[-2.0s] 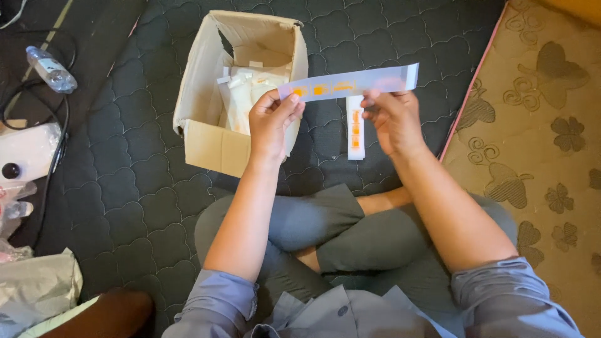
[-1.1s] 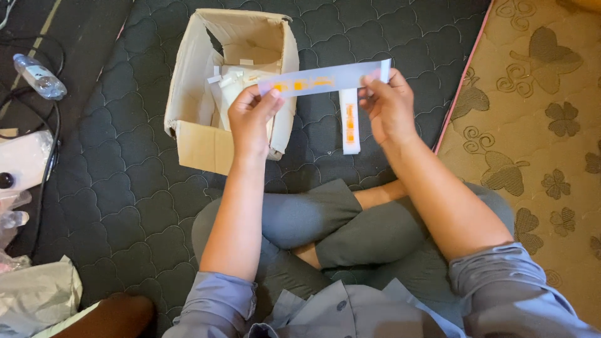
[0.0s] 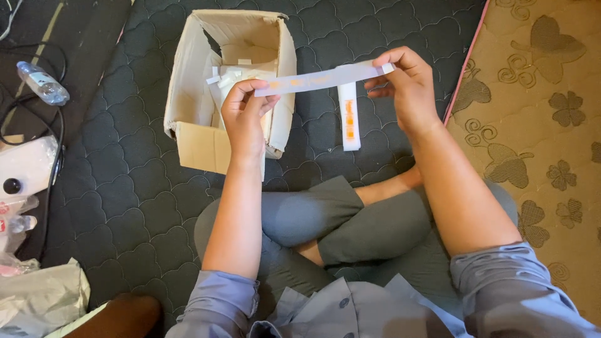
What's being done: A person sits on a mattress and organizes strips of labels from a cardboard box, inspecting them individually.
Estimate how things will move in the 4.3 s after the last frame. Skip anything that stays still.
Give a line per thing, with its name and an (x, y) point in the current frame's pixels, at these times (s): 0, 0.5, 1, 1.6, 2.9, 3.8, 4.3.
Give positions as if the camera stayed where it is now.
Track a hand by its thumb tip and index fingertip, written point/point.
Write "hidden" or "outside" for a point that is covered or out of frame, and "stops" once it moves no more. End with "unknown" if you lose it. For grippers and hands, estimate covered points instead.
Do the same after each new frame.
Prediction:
translucent plastic strip with orange print: (324, 79) (326, 79) (305, 88) (306, 83) (367, 87) (351, 60) (358, 84)
left hand: (264, 91)/(265, 88) (272, 90)/(267, 84) (312, 102)/(306, 94) (276, 90)/(271, 85) (305, 101)/(299, 99) (299, 101)/(292, 99) (366, 146)/(362, 137)
right hand: (384, 66)/(379, 66) (369, 72)/(380, 59) (353, 84)/(362, 74) (351, 85)/(364, 73) (338, 97)/(340, 91) (386, 52)/(393, 45) (369, 57)/(376, 47)

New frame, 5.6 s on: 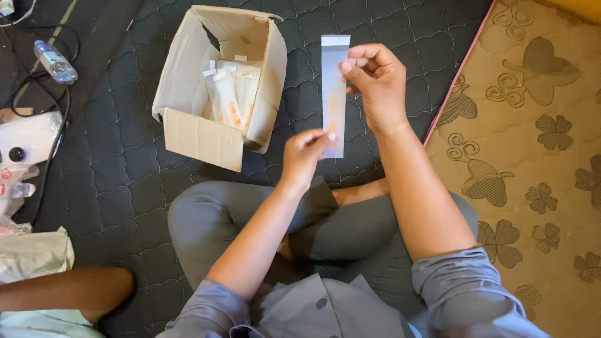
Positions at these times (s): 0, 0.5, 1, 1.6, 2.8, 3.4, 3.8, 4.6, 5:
translucent plastic strip with orange print: (334, 97) (328, 94) (311, 61) (336, 117) (345, 111) (338, 107) (333, 110) (332, 110) (328, 111)
left hand: (331, 135)/(335, 136) (326, 150)/(327, 147) (319, 129)/(318, 126) (335, 169)/(334, 165) (337, 164)/(337, 157) (331, 152)/(328, 129) (328, 147)/(325, 132) (329, 150)/(325, 134) (232, 90)/(238, 88)
right hand: (343, 64)/(351, 57) (344, 68)/(346, 52) (325, 124)/(317, 109) (342, 87)/(344, 83) (360, 90)/(364, 79) (349, 88)/(354, 76) (345, 87)/(346, 78) (343, 67)/(345, 58) (273, 60)/(273, 51)

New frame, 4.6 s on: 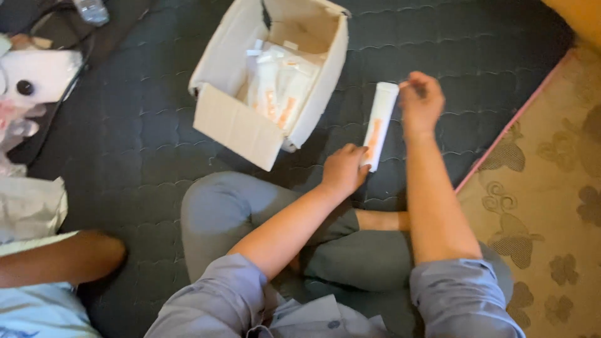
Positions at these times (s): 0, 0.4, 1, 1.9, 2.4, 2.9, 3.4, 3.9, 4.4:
left hand: (367, 168)/(366, 150) (297, 87)/(303, 86) (246, 90)/(249, 89) (249, 89)/(252, 89) (247, 89)/(253, 90) (251, 90)/(257, 93) (252, 92)/(256, 93) (252, 93)/(254, 89) (259, 87)/(262, 81)
right hand: (404, 84)/(410, 76) (356, 68)/(361, 57) (270, 58)/(263, 51) (279, 96)/(285, 94) (276, 98)/(284, 95) (271, 101)/(280, 97) (268, 106)/(277, 101) (277, 95)/(285, 92) (280, 86)/(284, 89)

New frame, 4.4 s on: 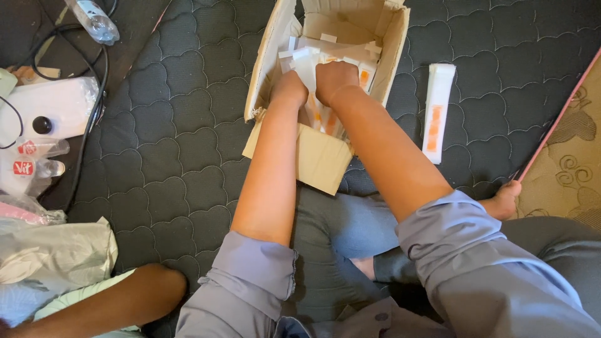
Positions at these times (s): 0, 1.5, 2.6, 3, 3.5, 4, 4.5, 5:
translucent plastic strip with orange print: (307, 81) (459, 118) (455, 110) (450, 115) (450, 121) (454, 115) (460, 115) (480, 110)
left hand: (303, 89)/(302, 82) (444, 135)/(437, 123) (452, 101)/(442, 97) (444, 96)/(439, 91) (453, 95)/(446, 92) (456, 98)/(448, 95) (462, 101)/(454, 97) (469, 121)/(459, 118)
right hand: (324, 84)/(327, 87) (483, 109)/(485, 104) (478, 101)/(474, 97) (467, 108)/(462, 104) (466, 112)/(460, 107) (470, 105)/(467, 100) (479, 98)/(475, 97) (514, 83)/(512, 81)

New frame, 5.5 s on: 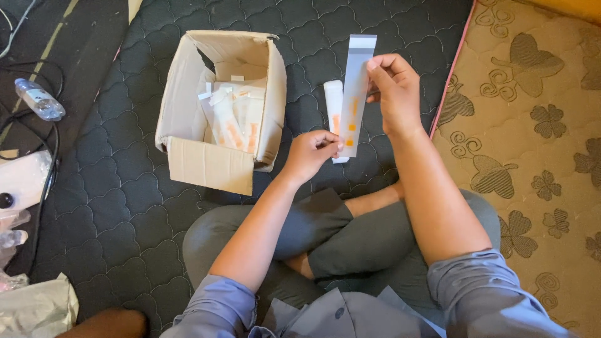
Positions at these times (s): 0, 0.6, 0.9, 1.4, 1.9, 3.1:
translucent plastic strip with orange print: (355, 96) (322, 71) (330, 88) (342, 114) (345, 104) (345, 104)
left hand: (340, 144)/(343, 147) (320, 125)/(321, 121) (324, 133)/(326, 130) (327, 157)/(330, 159) (338, 159)/(336, 158) (337, 158)/(335, 155)
right hand: (371, 65)/(370, 69) (326, 124)/(323, 101) (333, 111)/(332, 92) (353, 88)/(356, 85) (360, 77)/(365, 76) (360, 76)/(366, 76)

